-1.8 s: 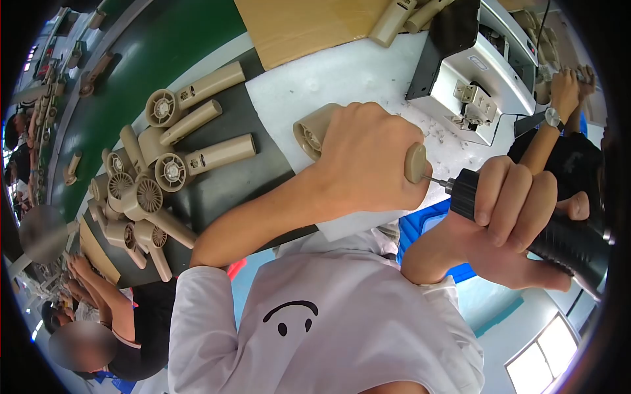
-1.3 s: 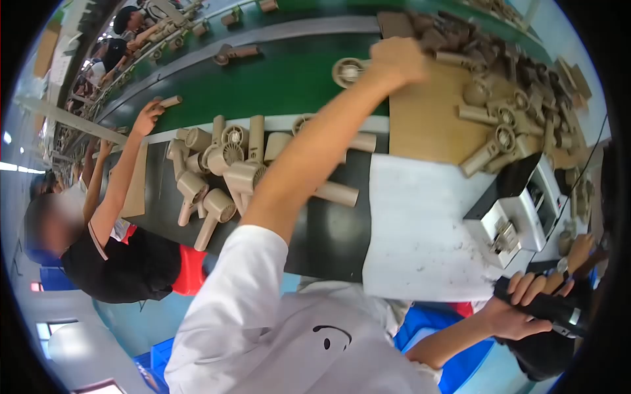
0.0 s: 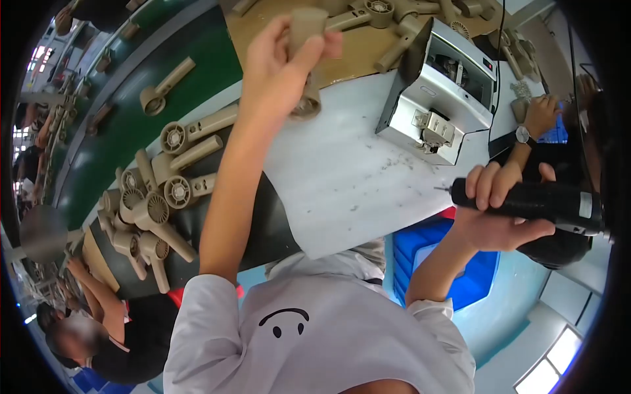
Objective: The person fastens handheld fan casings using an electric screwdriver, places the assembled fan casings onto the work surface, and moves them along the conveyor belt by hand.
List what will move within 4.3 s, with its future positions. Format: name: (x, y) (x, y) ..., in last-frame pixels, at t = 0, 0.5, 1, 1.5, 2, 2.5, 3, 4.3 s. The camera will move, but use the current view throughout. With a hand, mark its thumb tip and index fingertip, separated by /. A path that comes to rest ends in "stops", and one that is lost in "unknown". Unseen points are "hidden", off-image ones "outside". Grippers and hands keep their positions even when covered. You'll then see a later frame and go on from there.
black electric screwdriver: (527, 201) (505, 130) (506, 209) (459, 195) (446, 194) (503, 146) (488, 122) (522, 219)
beige handheld fan casing: (306, 64) (311, 126) (299, 163) (305, 172) (310, 174) (307, 162) (313, 167) (240, 99)
left hand: (326, 34)/(322, 30) (359, 130)/(332, 146) (361, 166)/(342, 178) (368, 188)/(357, 184) (366, 187)/(356, 186) (358, 171)/(338, 176) (363, 171)/(340, 180) (322, 61)/(306, 51)
right hand: (552, 241)/(545, 156) (528, 152)/(498, 91) (562, 262)/(549, 160) (524, 295)/(525, 151) (519, 287)/(504, 151) (561, 215)/(529, 126) (530, 143)/(490, 91) (546, 266)/(544, 192)

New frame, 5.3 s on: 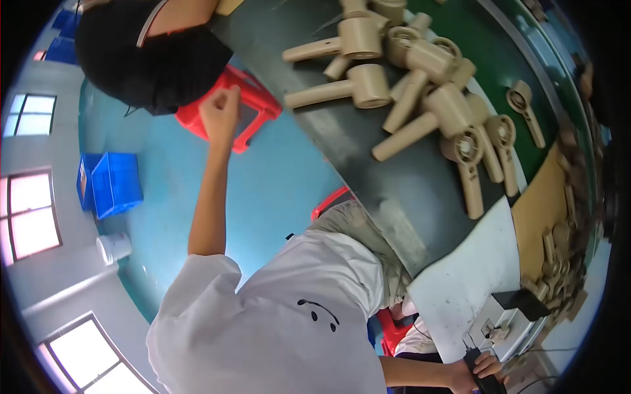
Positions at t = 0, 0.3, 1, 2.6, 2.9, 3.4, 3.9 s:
black electric screwdriver: (485, 374) (496, 366) (507, 385) (498, 352) (499, 362) (493, 366) hidden
left hand: (238, 89)/(242, 101) (273, 177)/(272, 180) (324, 134)/(297, 94) (463, 174)/(482, 168) (441, 140)/(468, 145) (421, 160)/(456, 145) (381, 143)/(384, 120)
right hand: outside/(511, 377) outside/(522, 365) outside/(528, 372) (511, 378)/(516, 355) (505, 384)/(515, 359) (495, 386)/(507, 364) (490, 377)/(503, 368)

